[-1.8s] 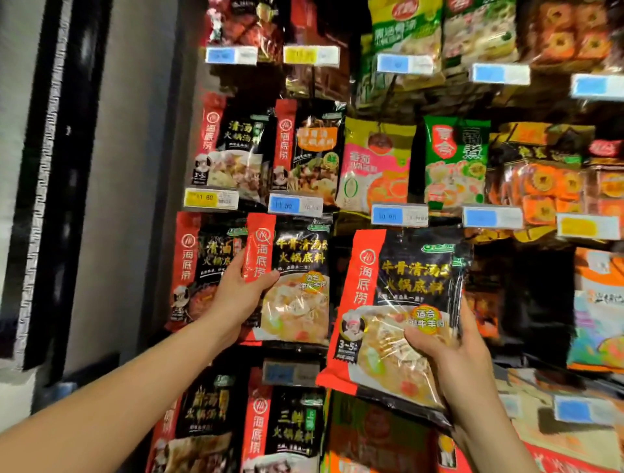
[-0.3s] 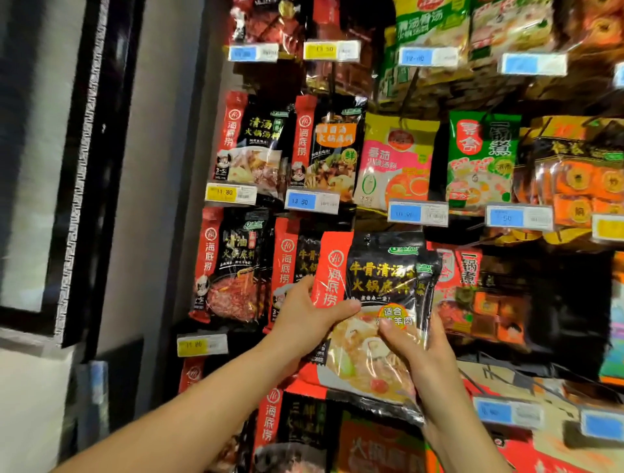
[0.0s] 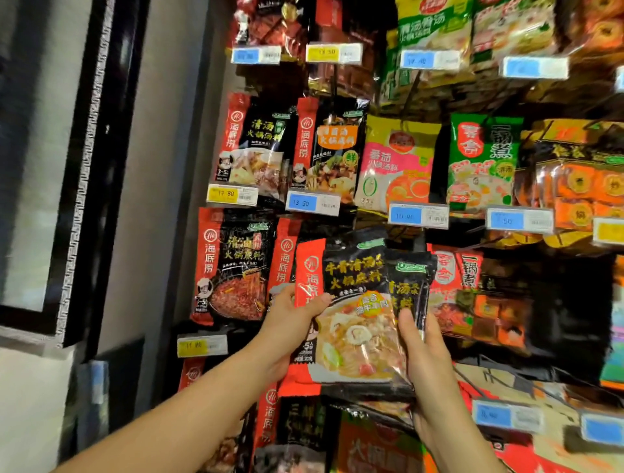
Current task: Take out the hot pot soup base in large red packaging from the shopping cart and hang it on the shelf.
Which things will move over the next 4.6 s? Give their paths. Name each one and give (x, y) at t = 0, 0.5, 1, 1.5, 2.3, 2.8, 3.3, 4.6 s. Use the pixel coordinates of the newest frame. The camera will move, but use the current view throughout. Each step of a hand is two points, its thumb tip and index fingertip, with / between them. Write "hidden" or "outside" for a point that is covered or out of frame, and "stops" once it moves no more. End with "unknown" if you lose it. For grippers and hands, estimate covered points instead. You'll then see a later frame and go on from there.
black and red beef bone soup base packet: (346, 314) (300, 285) (302, 277) (304, 275) (304, 286) (305, 275) (305, 280) (305, 281)
black and red beef bone soup base packet: (408, 302) (402, 338) (413, 337) (417, 336) (415, 333) (415, 331) (415, 330) (413, 322)
left hand: (332, 291)/(321, 287) (288, 264)/(278, 260) (291, 261)/(280, 259) (293, 259)/(282, 255) (291, 269)/(280, 262) (295, 260)/(285, 256) (294, 267)/(283, 264) (307, 262)/(293, 261)
right hand: (404, 303)/(427, 290) (434, 316)/(456, 296) (445, 315)/(473, 294) (452, 314)/(476, 291) (452, 315)/(473, 288) (449, 313)/(469, 285) (451, 311)/(473, 285) (442, 312)/(459, 278)

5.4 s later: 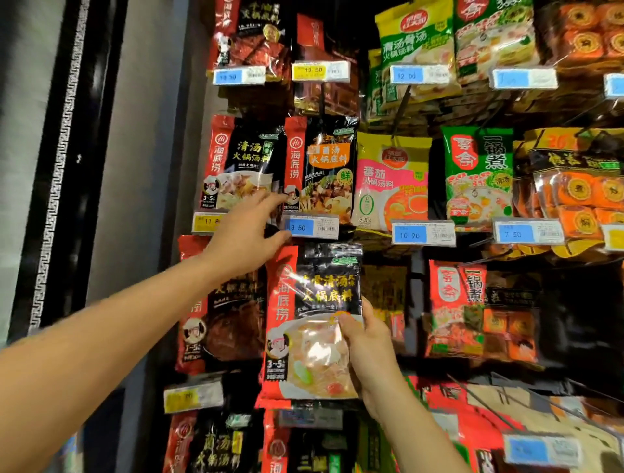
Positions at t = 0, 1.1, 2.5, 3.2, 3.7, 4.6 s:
black and red beef bone soup base packet: (312, 324) (305, 313) hidden hidden hidden hidden
left hand: (290, 232)/(286, 194) (293, 238)/(293, 210) unknown
right hand: (340, 315)/(342, 293) (308, 320)/(325, 276) unknown

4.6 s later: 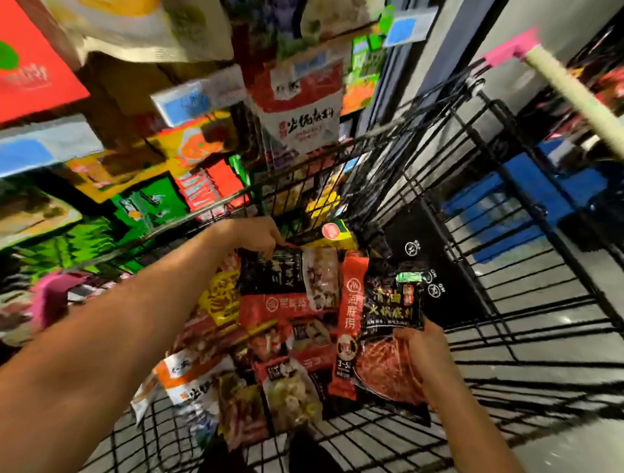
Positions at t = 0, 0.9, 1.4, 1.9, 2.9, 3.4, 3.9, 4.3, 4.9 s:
black and red spicy soup base packet: (380, 334) (371, 327) (380, 311) hidden hidden hidden hidden hidden hidden
black and red three-delicacy soup base packet: (290, 283) (289, 300) (297, 291) (401, 298) (421, 301) (464, 297) (525, 301) (488, 292) hidden
black and red beef bone soup base packet: (302, 392) (302, 392) (302, 392) (302, 392) (360, 282) (407, 296) (455, 300) (422, 298) (194, 233)
black and red beef bone soup base packet: (308, 280) (308, 280) (308, 280) (308, 280) (308, 280) (308, 280) (301, 282) (289, 250) outside
left hand: (266, 255)/(277, 253) (291, 306)/(274, 301) (277, 268)/(276, 271) (342, 281)/(335, 284) (334, 272)/(338, 274) (355, 259)/(344, 261) (304, 284)/(306, 246) (284, 240)/(269, 230) outside
right hand: (395, 334)/(388, 316) (383, 324)/(382, 305) (387, 299)/(393, 288) (394, 310)/(411, 300) (407, 288)/(424, 284) (409, 312)/(433, 299) (454, 316)/(480, 304) (423, 314)/(450, 296) (205, 257)/(215, 208)

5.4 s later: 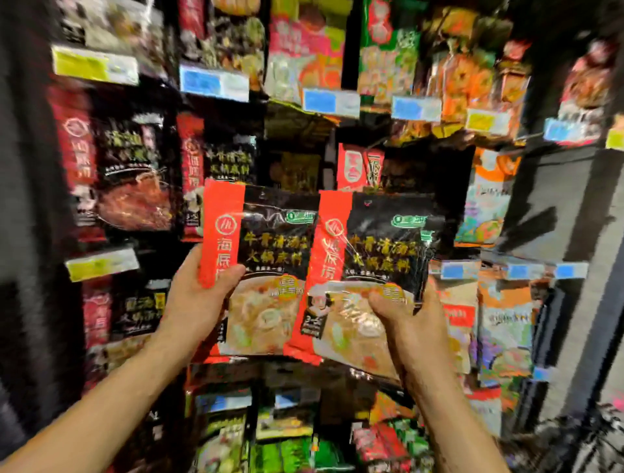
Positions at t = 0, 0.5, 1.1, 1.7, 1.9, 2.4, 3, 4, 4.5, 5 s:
black and red three-delicacy soup base packet: hidden (391, 173) (398, 170) (392, 172) (394, 178) (397, 175) (388, 189) (326, 246) (338, 246) (332, 242)
black and red beef bone soup base packet: (366, 283) (324, 208) (333, 212) (330, 214) (333, 217) (335, 217) (329, 221) (261, 230) (222, 182) (219, 183)
black and red beef bone soup base packet: (255, 273) (197, 213) (201, 175) (203, 176) (203, 183) (209, 172) (209, 179) (197, 141) hidden hidden
left hand: (241, 267)/(231, 259) (185, 195)/(155, 156) (192, 152)/(167, 121) (195, 156)/(173, 129) (195, 163)/(168, 132) (198, 155)/(172, 109) (205, 170)/(178, 120) (249, 216)/(224, 193) (218, 167)/(174, 103) (212, 164)/(171, 115)
right hand: (361, 293)/(399, 262) (329, 224)/(352, 192) (337, 217)/(362, 189) (331, 216)/(376, 187) (338, 218)/(381, 188) (342, 219)/(378, 189) (333, 220)/(374, 190) (323, 234)/(327, 223) (365, 219)/(378, 209) (358, 212)/(379, 207)

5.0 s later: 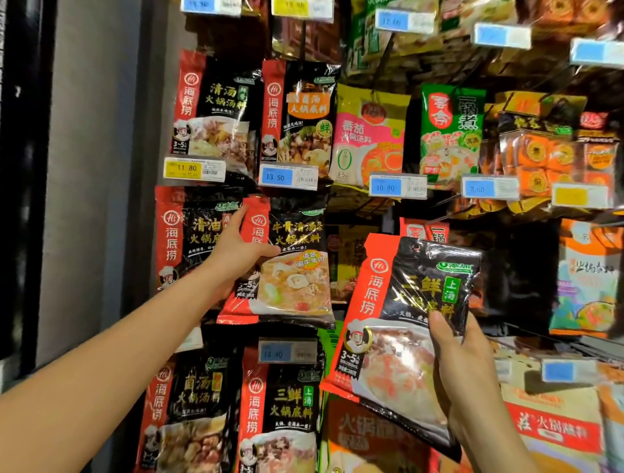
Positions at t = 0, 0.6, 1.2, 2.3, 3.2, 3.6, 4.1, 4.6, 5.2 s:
black and red spicy soup base packet: hidden hidden hidden outside (400, 467) (371, 446) (242, 325) (197, 257) (182, 255)
black and red three-delicacy soup base packet: (405, 334) (399, 336) (385, 358) outside (277, 444) (273, 430) (245, 370) stops
left hand: (280, 247)/(248, 203) (285, 236)/(254, 200) (289, 267)/(266, 240) (259, 454)/(238, 392) (272, 390)/(253, 356) (269, 396)/(255, 354) (168, 231)/(165, 227) (183, 184)/(195, 151) (180, 176)/(197, 147)
right hand: (436, 302)/(458, 293) (436, 305)/(452, 294) (420, 327)/(432, 311) (435, 441)/(456, 434) (432, 423)/(453, 414) (401, 408)/(402, 390) (272, 299)/(269, 289) (225, 232)/(249, 225) (211, 236)/(238, 230)

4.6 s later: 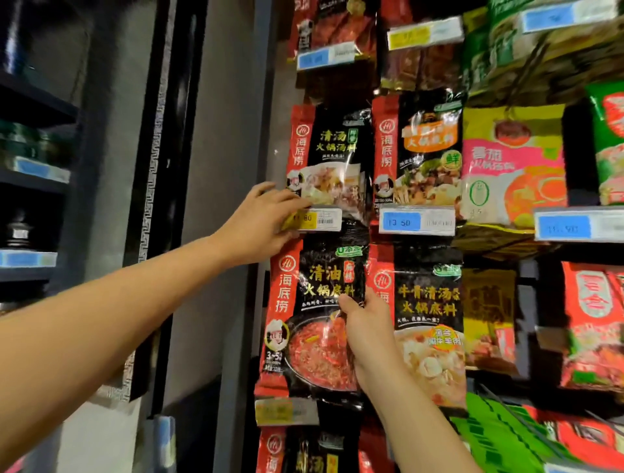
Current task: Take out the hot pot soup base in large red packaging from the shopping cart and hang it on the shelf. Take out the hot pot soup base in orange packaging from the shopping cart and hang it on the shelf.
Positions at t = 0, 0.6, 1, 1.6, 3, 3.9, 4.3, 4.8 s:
black and red spicy soup base packet: (314, 317) (298, 313) (296, 311) (308, 316) (304, 317) (325, 320) hidden hidden
left hand: (296, 235)/(308, 200) (293, 227)/(311, 196) (294, 226)/(309, 195) (297, 228)/(308, 195) (294, 229)/(307, 196) (483, 447)/(485, 430) unknown
right hand: (341, 287)/(364, 276) (326, 292)/(351, 282) (326, 288)/(351, 279) (341, 303)/(351, 246) (338, 282)/(352, 240) outside unknown

